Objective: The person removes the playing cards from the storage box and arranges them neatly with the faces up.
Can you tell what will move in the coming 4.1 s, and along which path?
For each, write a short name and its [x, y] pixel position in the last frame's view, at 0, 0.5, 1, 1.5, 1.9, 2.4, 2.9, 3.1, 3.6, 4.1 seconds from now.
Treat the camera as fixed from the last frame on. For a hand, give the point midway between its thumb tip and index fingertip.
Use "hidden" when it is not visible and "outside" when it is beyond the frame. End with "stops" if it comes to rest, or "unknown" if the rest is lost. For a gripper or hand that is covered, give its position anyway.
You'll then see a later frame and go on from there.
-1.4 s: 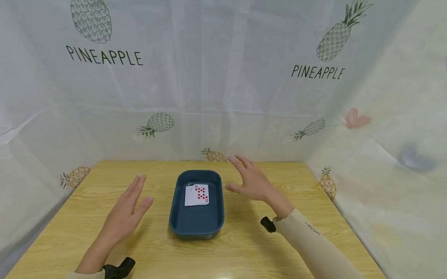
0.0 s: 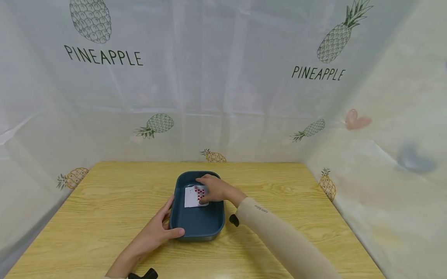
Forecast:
ten of hearts playing card: [200, 195] [200, 195] [200, 195] [200, 193] [209, 183] [234, 181] [237, 191] stops
right hand: [197, 193] [198, 198] [199, 201] [197, 197] [207, 186] [233, 183] [237, 194] stops

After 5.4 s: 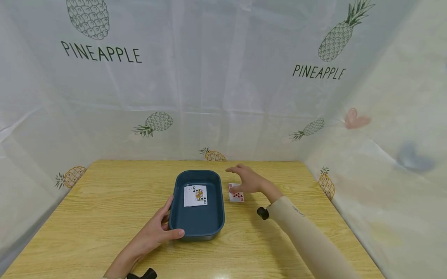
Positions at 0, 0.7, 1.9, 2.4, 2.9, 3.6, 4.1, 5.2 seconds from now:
black queen playing card: [200, 195] [200, 195] [200, 194] [199, 192] [221, 176] [253, 187] [252, 192] [252, 193]
right hand: [228, 182] [198, 190] [197, 197] [197, 194] [220, 179] [253, 190] [253, 195] [253, 196]

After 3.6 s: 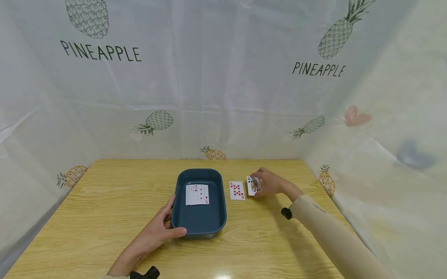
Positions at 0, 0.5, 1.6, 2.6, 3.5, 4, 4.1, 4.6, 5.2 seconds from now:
right hand: [254, 188] [254, 193] [253, 194] [253, 190] [231, 176] [209, 183] [205, 185] [196, 192] [198, 197]

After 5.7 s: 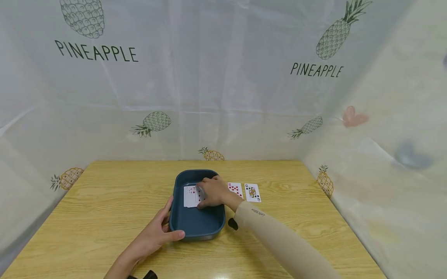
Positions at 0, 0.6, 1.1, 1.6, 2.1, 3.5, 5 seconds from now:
three of diamonds playing card: [198, 195] [197, 191] [212, 183] [236, 179] [258, 181] [271, 192] [269, 193]
right hand: [196, 199] [195, 193] [210, 184] [235, 181] [258, 183] [271, 195] [269, 197]

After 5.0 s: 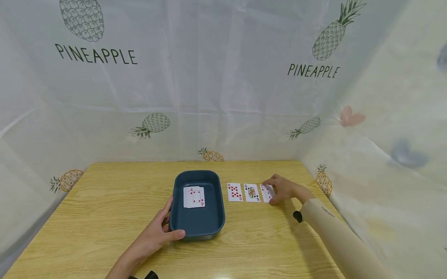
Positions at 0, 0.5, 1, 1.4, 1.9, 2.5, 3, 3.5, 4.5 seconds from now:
four of diamonds playing card: [197, 196] [197, 196] [197, 196] [197, 196] [197, 196] [197, 196] [197, 196] [196, 195] [227, 179]
right hand: [268, 196] [268, 196] [252, 182] [214, 182] [196, 194] [195, 199] [195, 200] [195, 198] [229, 183]

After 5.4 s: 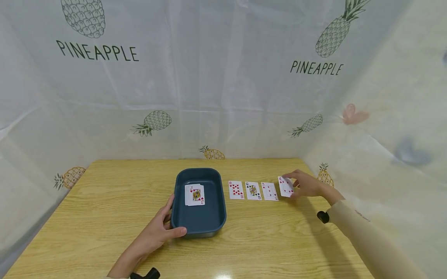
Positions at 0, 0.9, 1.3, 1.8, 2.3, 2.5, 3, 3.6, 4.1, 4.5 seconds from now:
right hand: [289, 189] [289, 195] [288, 195] [288, 195] [288, 189] [276, 179] [224, 175] [195, 191] [194, 197] [194, 197]

